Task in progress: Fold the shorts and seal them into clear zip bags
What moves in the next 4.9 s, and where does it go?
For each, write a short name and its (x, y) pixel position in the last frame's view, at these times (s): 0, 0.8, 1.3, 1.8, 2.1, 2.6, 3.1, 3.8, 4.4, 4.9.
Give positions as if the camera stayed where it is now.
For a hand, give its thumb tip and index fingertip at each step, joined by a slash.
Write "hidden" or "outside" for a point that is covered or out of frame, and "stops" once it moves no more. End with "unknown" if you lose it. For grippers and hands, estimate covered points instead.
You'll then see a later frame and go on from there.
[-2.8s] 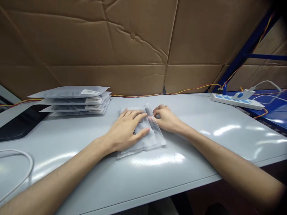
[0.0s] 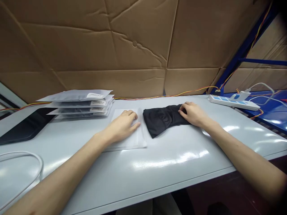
black shorts: (166, 119) (166, 119) (170, 114) (154, 119) (154, 121) (152, 118) (154, 118) (157, 118) (158, 125) (159, 127)
left hand: (140, 123)/(138, 121) (154, 112)/(150, 115) (170, 117)/(166, 116) (127, 122)/(119, 128) (127, 117)/(120, 118) (130, 118)/(129, 117) (133, 118)/(132, 116) (134, 118)/(138, 117) (147, 137)/(145, 134) (149, 141)/(151, 125)
right hand: (180, 111)/(181, 112) (180, 109)/(181, 112) (181, 110)/(182, 112) (181, 112)/(180, 111) (181, 111)/(180, 112) (181, 112)/(178, 112) (182, 112)/(181, 114) (189, 109)/(191, 112) (179, 114)/(179, 116) (174, 131)/(169, 116)

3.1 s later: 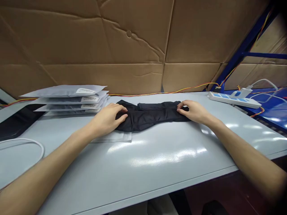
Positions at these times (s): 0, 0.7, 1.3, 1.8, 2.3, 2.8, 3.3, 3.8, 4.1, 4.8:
black shorts: (150, 115) (152, 115) (154, 122) (155, 124) (155, 126) (154, 130) stops
left hand: (127, 115)/(127, 113) (126, 115)/(131, 114) (140, 135)/(139, 132) (143, 140)/(146, 122) (140, 144)/(141, 124) (143, 143)/(136, 132) (138, 115)/(139, 117) (139, 113)/(139, 109) (140, 115)/(139, 110) (140, 116)/(139, 109)
right hand: (180, 109)/(178, 111) (187, 106)/(189, 109) (176, 111)/(176, 113) (170, 129)/(166, 113) (178, 134)/(169, 109) (175, 117)/(172, 109) (180, 111)/(178, 112) (168, 106)/(166, 103) (167, 111)/(166, 105) (168, 111)/(167, 105)

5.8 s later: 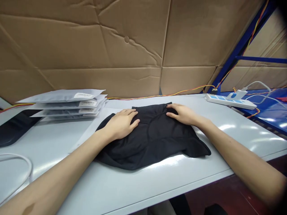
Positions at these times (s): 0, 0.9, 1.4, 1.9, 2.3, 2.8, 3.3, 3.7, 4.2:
black shorts: (152, 135) (152, 136) (154, 141) (153, 142) (152, 141) (152, 140) (152, 135) (152, 131) (152, 129)
left hand: (138, 120)/(137, 113) (138, 120)/(137, 113) (141, 125)/(139, 113) (136, 113)/(135, 110) (135, 106)/(134, 108) (136, 121)/(135, 120) (140, 131)/(139, 123) (141, 130)/(139, 117) (139, 127)/(139, 117)
right hand: (167, 114)/(165, 108) (167, 113)/(166, 108) (168, 110)/(167, 109) (174, 105)/(170, 105) (175, 104)/(173, 103) (178, 111)/(178, 115) (174, 110)/(173, 112) (174, 109)/(172, 111) (175, 108)/(172, 110)

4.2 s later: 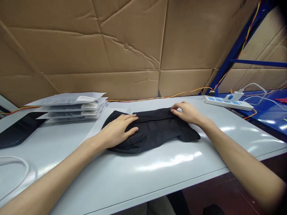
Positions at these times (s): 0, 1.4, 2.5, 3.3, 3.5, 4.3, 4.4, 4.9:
black shorts: (150, 130) (146, 123) (142, 125) stops
left hand: (138, 128)/(138, 118) (121, 124)/(116, 129) (128, 143)/(133, 135) (110, 120)/(108, 125) (109, 116)/(106, 118) (113, 116)/(119, 110) (111, 123)/(117, 120) (116, 132)/(117, 126)
right hand: (172, 110)/(170, 111) (178, 112)/(173, 112) (171, 115)/(170, 116) stops

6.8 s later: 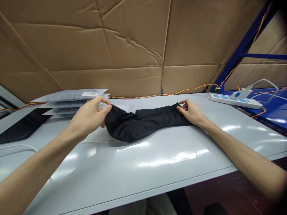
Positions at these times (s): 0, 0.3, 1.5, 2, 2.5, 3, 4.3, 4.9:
black shorts: (146, 121) (160, 119) (165, 115) (152, 119) (153, 119) (149, 127) (159, 136) (147, 134)
clear frosted zip bag: (108, 124) (108, 124) (108, 124) (108, 124) (108, 124) (108, 124) (116, 122) (123, 122)
left hand: (111, 106)/(110, 108) (145, 100)/(145, 100) (139, 119)/(138, 112) (141, 128)/(141, 118) (133, 119)/(129, 123) (136, 118)/(140, 114) (130, 123)/(132, 119) (138, 125)/(140, 123)
right hand: (178, 107)/(179, 104) (179, 108)/(182, 112) (181, 101)/(179, 99) (144, 103)/(146, 96) (150, 113)/(152, 119) (148, 118)/(148, 119) (154, 124)/(158, 125) (147, 119)/(140, 120)

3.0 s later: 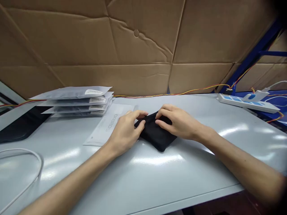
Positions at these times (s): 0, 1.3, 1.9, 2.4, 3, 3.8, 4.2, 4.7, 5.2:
black shorts: (158, 130) (168, 140) (157, 138) (153, 136) (150, 125) (150, 121) (149, 120) (147, 116) (148, 114)
clear frosted zip bag: (112, 124) (120, 123) (129, 123) (132, 121) (140, 110) (145, 109) (146, 109) (146, 111) (146, 112)
left hand: (145, 120)/(148, 115) (137, 124)/(138, 119) (146, 127)/(148, 125) (140, 113)/(138, 119) (135, 116)/(136, 117) (136, 117)/(136, 113) (142, 126)/(136, 116) (138, 121)/(137, 117) (130, 131)/(143, 117)
right hand: (158, 121)/(156, 121) (162, 126)/(167, 127) (156, 121)/(148, 122) (150, 130)/(150, 135) (148, 130)/(142, 120) (158, 116)/(159, 108) (160, 126)/(158, 111) (159, 117)/(160, 111) (164, 115)/(162, 110)

